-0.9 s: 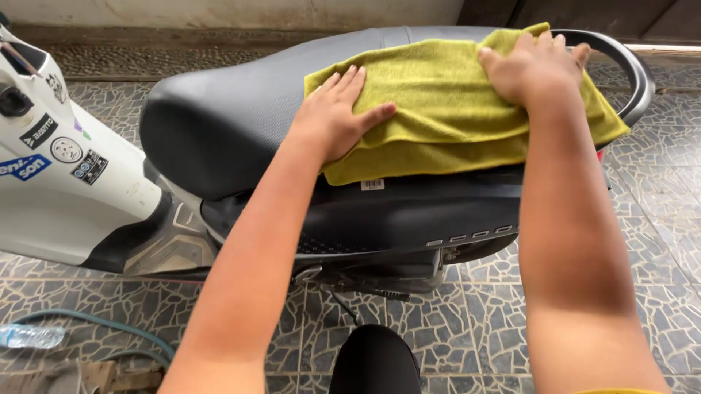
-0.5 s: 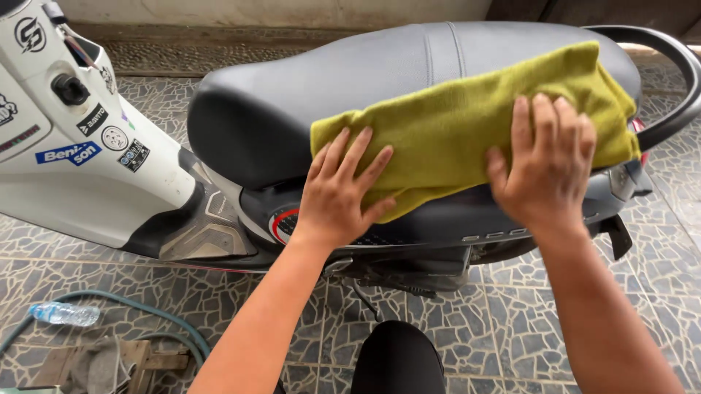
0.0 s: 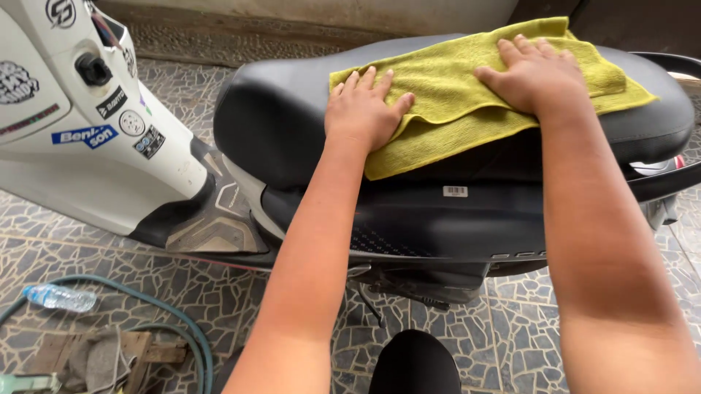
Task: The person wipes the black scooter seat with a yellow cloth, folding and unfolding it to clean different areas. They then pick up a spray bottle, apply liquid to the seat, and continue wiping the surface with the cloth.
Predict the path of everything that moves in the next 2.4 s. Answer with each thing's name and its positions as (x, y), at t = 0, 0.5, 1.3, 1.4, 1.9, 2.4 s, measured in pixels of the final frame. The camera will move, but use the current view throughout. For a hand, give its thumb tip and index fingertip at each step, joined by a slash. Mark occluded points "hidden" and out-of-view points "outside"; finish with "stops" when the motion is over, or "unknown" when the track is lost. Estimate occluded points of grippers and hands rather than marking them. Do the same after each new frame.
yellow microfiber cloth: (476, 94) (407, 135) (391, 221) (375, 222) (367, 243) (471, 246)
left hand: (413, 95)/(390, 69) (317, 144)/(299, 108) (324, 237)/(300, 199) (307, 214)/(286, 189) (321, 249)/(294, 221) (437, 257)/(421, 226)
right hand: (474, 67)/(502, 36) (375, 134)/(399, 98) (375, 236)/(391, 195) (352, 220)/(369, 198) (366, 251)/(377, 242) (495, 249)/(513, 238)

